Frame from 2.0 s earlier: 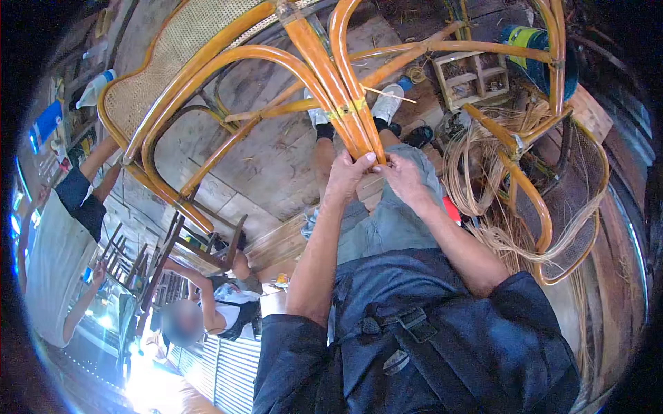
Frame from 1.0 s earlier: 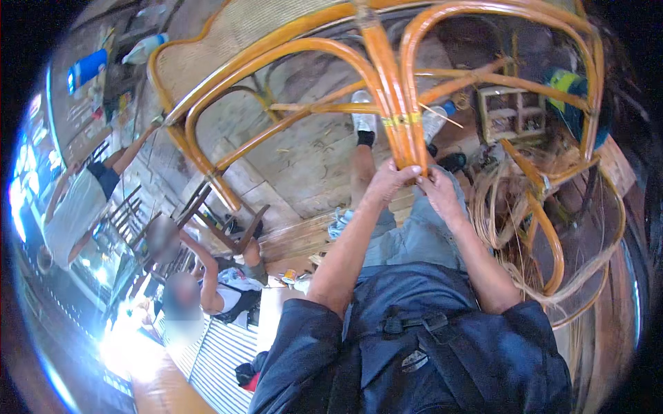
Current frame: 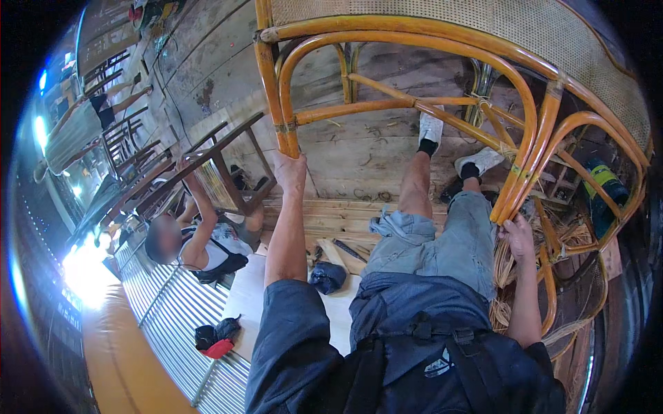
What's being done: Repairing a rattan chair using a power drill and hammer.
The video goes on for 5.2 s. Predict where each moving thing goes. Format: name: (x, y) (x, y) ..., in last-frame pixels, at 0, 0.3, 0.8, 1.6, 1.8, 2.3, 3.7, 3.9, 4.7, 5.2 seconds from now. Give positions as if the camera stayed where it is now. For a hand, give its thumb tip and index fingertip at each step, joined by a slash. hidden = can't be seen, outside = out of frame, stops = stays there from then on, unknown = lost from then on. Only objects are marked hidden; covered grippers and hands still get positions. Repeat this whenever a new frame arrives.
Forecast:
orange rattan chair with cane seat: (487, 88) (486, 84) (486, 88) (483, 85) (484, 84) (474, 79) (488, 114) (499, 123) (493, 164) (494, 156)
left hand: (302, 154)/(282, 154) (300, 157)/(282, 153) (305, 157)/(292, 154) (302, 160)/(295, 155) (302, 158)/(296, 156) (306, 155)/(296, 149) (431, 239)/(424, 238) (441, 237)/(432, 239) (427, 214)/(440, 225) (432, 212)/(439, 216)
right hand: (506, 220)/(504, 210) (507, 221)/(506, 209) (506, 220)/(506, 208) (508, 220)/(507, 210) (508, 219)/(507, 209) (513, 218)/(512, 208) (311, 273)/(307, 272) (302, 260)/(298, 258) (427, 220)/(429, 218) (434, 246)/(436, 243)

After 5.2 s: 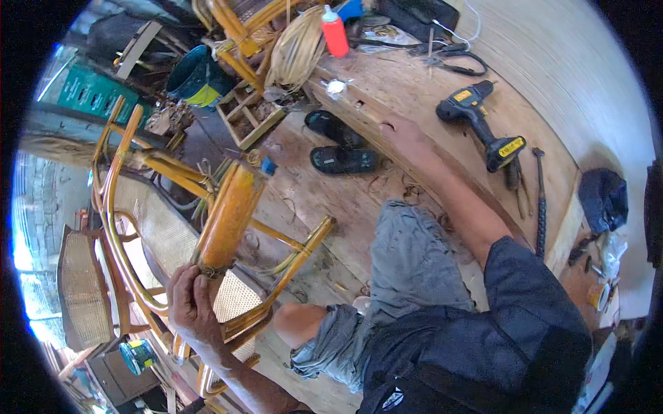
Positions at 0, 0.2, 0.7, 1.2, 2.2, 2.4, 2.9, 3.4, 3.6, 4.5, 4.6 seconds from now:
orange rattan chair with cane seat: (186, 238) (184, 241) (187, 255) (183, 242) (176, 245) (176, 249) (196, 270) stops
black and yellow cordless drill: (479, 120) (479, 120) (478, 110) (481, 111) (516, 201) (495, 246) (435, 341) (322, 375) (308, 378) (320, 373) (327, 367)
left hand: (202, 279)/(193, 268) (211, 273)/(196, 263) (149, 307)/(141, 296) (230, 270)/(192, 264) (240, 289)/(212, 268) (240, 288)/(213, 272) (266, 341)/(276, 320) (219, 366)/(308, 343) (220, 358)/(302, 346) (227, 353)/(308, 337) (230, 350)/(309, 334)
right hand: (384, 126)/(385, 126) (452, 129)/(453, 115) (480, 122)/(486, 96) (474, 116)/(464, 100) (513, 230)/(514, 212) (480, 302)/(487, 288) (409, 383)/(418, 357) (344, 387)/(339, 357) (330, 391)/(327, 361) (341, 381)/(341, 351) (348, 377)/(346, 343)

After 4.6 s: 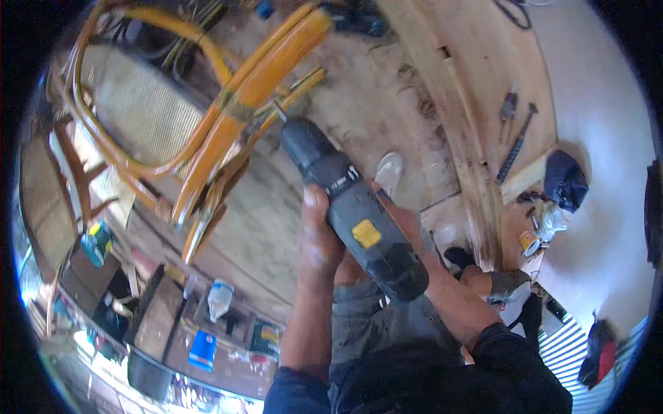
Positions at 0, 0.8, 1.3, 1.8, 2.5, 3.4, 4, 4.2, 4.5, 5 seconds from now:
orange rattan chair with cane seat: (176, 114) (178, 58) (166, 72) (179, 75) (169, 78) (157, 51) (163, 70) (164, 68) (165, 70) (165, 81)
black and yellow cordless drill: (355, 212) (472, 40) (473, 35) (481, 38) stops
small metal punch: hidden hidden hidden hidden hidden hidden hidden hidden outside (328, 88)
left hand: (286, 198)/(349, 180) (231, 123)/(176, 121) (230, 122)/(177, 123) (234, 120)/(187, 117) (229, 123)/(189, 116) (170, 121)/(156, 135) (172, 126)/(162, 144) (173, 129)/(164, 145) (177, 136)/(165, 149) (174, 204)/(161, 186)
right hand: (364, 224)/(362, 192) (468, 49)/(487, 37) (476, 48)/(490, 35) outside outside outside outside outside outside (348, 74)/(333, 82)

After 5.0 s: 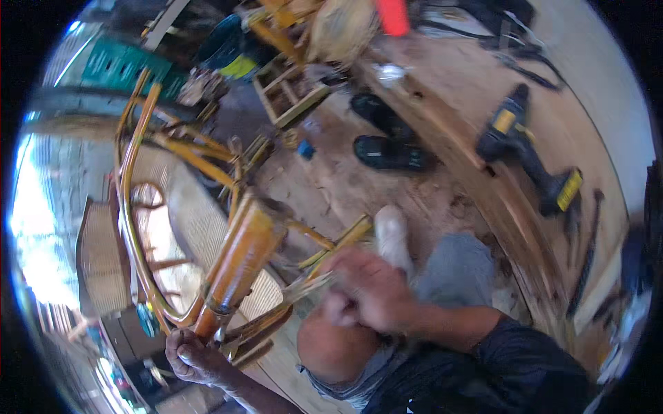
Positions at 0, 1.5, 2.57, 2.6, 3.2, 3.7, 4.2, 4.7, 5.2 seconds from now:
orange rattan chair with cane seat: (207, 223) (182, 327) (192, 331) (192, 330) (189, 332) (181, 336) (181, 333) (178, 344) (142, 305)
black-handled claw hammer: (590, 252) (553, 310) (316, 332) (310, 333) (283, 341) (341, 365) (321, 325) (364, 288) (260, 166)
small metal punch: (313, 285) (190, 348) (213, 304) (214, 302) (222, 306) (229, 309) (229, 310) (185, 353) (208, 386)
left hand: (177, 354)/(174, 332) (201, 338)/(194, 335) (224, 306)/(211, 302) (225, 305)/(212, 301) (230, 305)/(216, 304) (228, 311)/(215, 308) (233, 311)/(217, 306) (192, 351)/(190, 333) (217, 370)/(212, 361)
right hand: (336, 265)/(323, 273) (581, 281)/(583, 265) (367, 361)/(368, 336) (365, 362)/(365, 337) (348, 363)/(347, 345) (355, 377)/(358, 359) (364, 357)/(367, 339) (374, 316)/(372, 296) (274, 221)/(285, 190)

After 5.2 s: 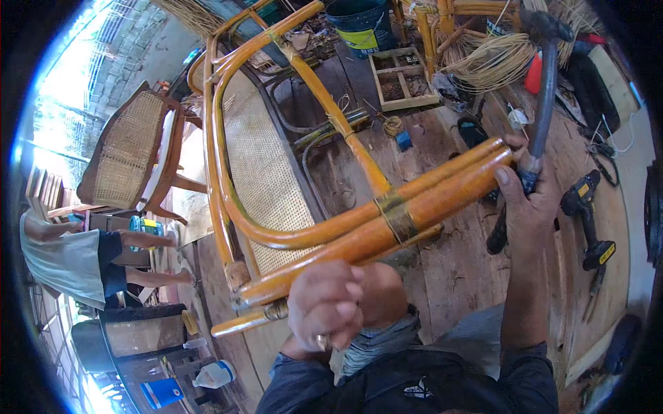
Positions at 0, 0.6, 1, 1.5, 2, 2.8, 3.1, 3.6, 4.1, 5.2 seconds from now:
orange rattan chair with cane seat: (300, 176) (288, 139) (319, 200) (322, 208) (314, 216) (313, 223) (297, 235) (293, 241) (292, 240) (296, 217)
black-handled claw hammer: (539, 129) (555, 134) (525, 140) (529, 224) (515, 253) (490, 296) (490, 269) (489, 309) (505, 289) (521, 258)
small metal punch: (322, 341) (352, 354) (349, 286) (365, 229) (381, 224) (404, 234) (414, 235) (419, 236) (421, 237) (408, 217)
left hand: (363, 315)/(349, 302) (383, 337)/(373, 315) (386, 260)/(380, 247) (392, 227)/(386, 219) (401, 224)/(397, 219) (404, 234)/(406, 231) (405, 236)/(413, 225) (407, 238)/(411, 228) (408, 241)/(414, 229) (405, 236)/(411, 222)
right hand: (502, 170)/(517, 154) (506, 165)/(521, 159) (495, 157)/(507, 151) (505, 262)/(505, 253) (498, 296)/(502, 284) (493, 348)/(502, 321) (490, 330)/(502, 308) (491, 340)/(500, 320) (494, 328)/(497, 310) (508, 296)/(496, 294)

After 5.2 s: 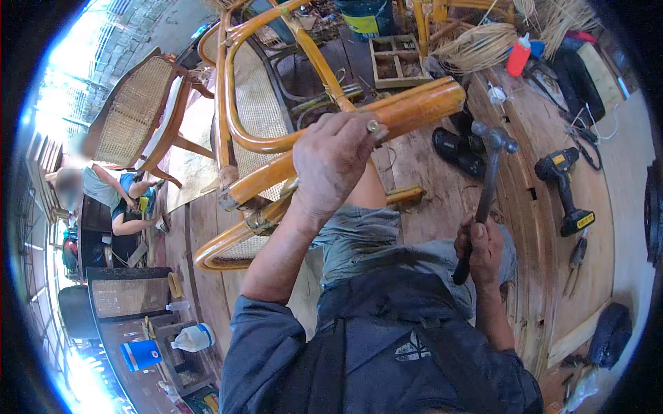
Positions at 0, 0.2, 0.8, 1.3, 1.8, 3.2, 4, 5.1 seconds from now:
orange rattan chair with cane seat: (285, 119) (285, 119) (286, 112) (286, 120) (285, 116) (308, 112) (302, 112) (302, 112)
black and yellow cordless drill: (561, 183) (561, 183) (561, 183) (561, 183) (561, 183) (561, 183) (566, 188) (467, 272)
black-handled claw hammer: (487, 191) (475, 200) (453, 202) (506, 291) (471, 192) (596, 266) (592, 278) (592, 278)
small metal punch: (373, 126) (377, 162) (382, 143) (383, 145) (383, 146) hidden hidden hidden
left hand: (372, 144)/(374, 128) (375, 153)/(381, 142) (373, 148)/(381, 134) (374, 150)/(381, 136) (374, 149)/(381, 136) (341, 129)/(344, 140) (534, 140)/(521, 144) (428, 273)/(496, 240)
right hand: (475, 225)/(465, 229) (466, 227)/(457, 231) (454, 254)/(457, 240) (448, 251)/(451, 234) (451, 234)/(459, 228) (588, 280)/(593, 280) (561, 193)/(575, 181) (479, 273)/(489, 250)

